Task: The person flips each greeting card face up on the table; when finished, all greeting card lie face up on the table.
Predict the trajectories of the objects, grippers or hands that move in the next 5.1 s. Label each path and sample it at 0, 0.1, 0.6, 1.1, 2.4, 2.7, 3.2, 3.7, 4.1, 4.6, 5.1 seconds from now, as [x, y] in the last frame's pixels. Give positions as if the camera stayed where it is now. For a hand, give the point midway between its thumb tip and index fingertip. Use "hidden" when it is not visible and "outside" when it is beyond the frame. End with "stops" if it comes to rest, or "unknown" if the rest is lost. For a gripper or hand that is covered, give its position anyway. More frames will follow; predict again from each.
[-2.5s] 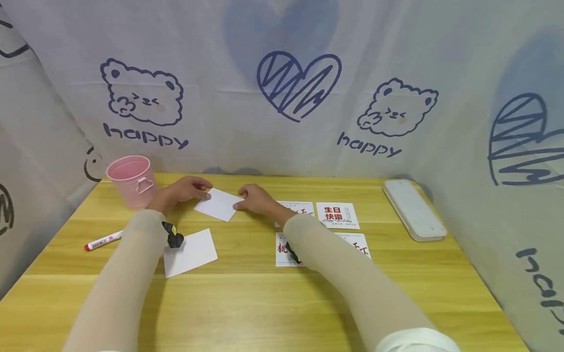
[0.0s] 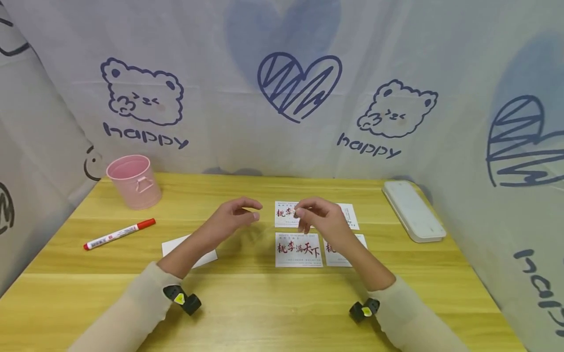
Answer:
white greeting card with red calligraphy: [278, 211] [278, 216] [280, 212] [278, 196] [253, 209] stops
left hand: [260, 211] [260, 209] [259, 210] [257, 204] [239, 193] [238, 196] [239, 199] [227, 198] [185, 225] [175, 246] [177, 245]
right hand: [293, 211] [297, 205] [301, 200] [298, 199] [267, 195] [266, 197] [266, 200] [259, 197] [219, 225] [207, 232] [209, 234]

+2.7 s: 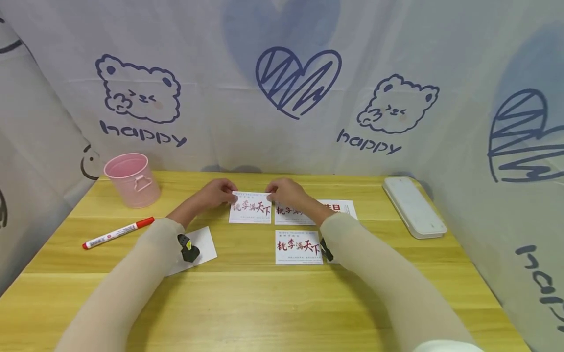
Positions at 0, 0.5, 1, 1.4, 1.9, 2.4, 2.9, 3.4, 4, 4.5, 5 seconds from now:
dark floral greeting card with white back: [194, 249] [194, 249] [194, 249] [194, 249] [187, 252] [190, 254] [198, 251] [246, 243] [280, 234] [278, 222] [286, 212]
left hand: [238, 194] [238, 197] [226, 196] [184, 223] [174, 245] [176, 244] [187, 236] [230, 227] [261, 216] [265, 214] [272, 218]
right hand: [265, 195] [265, 198] [259, 195] [219, 224] [206, 231] [208, 232] [217, 223] [263, 216] [296, 213] [299, 207] [298, 201]

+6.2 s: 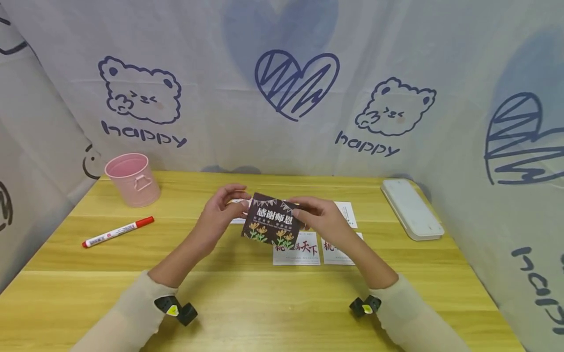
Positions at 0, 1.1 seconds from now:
dark floral greeting card with white back: [273, 221] [246, 246]
left hand: [248, 196] [230, 226]
right hand: [289, 203] [263, 228]

